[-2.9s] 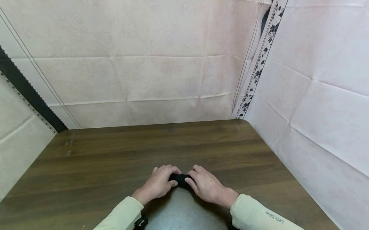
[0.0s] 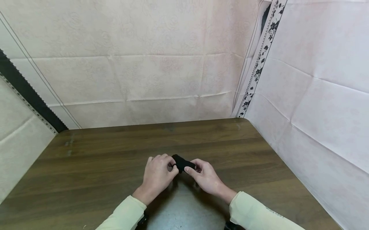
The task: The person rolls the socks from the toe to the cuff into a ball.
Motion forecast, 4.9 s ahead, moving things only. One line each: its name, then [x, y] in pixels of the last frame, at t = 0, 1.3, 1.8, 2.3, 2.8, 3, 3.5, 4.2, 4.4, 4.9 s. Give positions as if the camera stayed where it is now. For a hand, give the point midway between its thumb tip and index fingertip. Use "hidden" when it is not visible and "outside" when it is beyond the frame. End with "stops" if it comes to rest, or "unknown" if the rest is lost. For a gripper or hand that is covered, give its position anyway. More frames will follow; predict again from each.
black rolled socks: [183, 164] [184, 162] [180, 160] [178, 161] [177, 163] [176, 164] [175, 164] [174, 173] [172, 177] [174, 174]
left hand: [174, 167] [175, 169] [170, 160] [172, 160] [171, 158] [171, 159] [170, 161] [166, 169] [167, 171] [169, 167]
right hand: [184, 167] [188, 162] [186, 162] [185, 164] [184, 166] [184, 167] [183, 167] [178, 173] stops

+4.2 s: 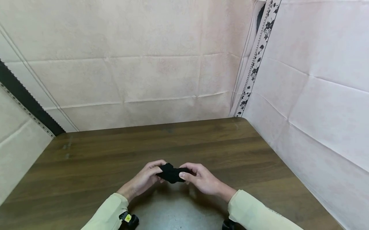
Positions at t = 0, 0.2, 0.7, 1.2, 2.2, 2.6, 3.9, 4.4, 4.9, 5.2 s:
black rolled socks: [172, 174] [171, 178] [173, 174] [172, 177] [174, 172] [172, 170] [175, 166] [174, 165] [174, 166] [173, 168]
right hand: [177, 174] [176, 175] [178, 175] [176, 176] [180, 167] [180, 165] [185, 160] stops

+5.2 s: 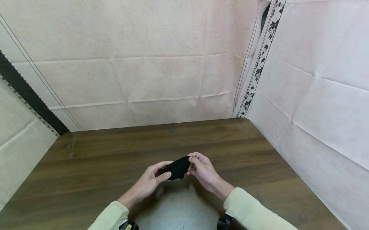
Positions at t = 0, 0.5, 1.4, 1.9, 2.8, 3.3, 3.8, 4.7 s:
left hand: [173, 168] [173, 170] [172, 179] [172, 183] [170, 174] [169, 173] [166, 172] [166, 173]
right hand: [187, 160] [185, 162] [185, 161] [184, 162] [180, 160] [176, 161] [172, 159] [171, 161]

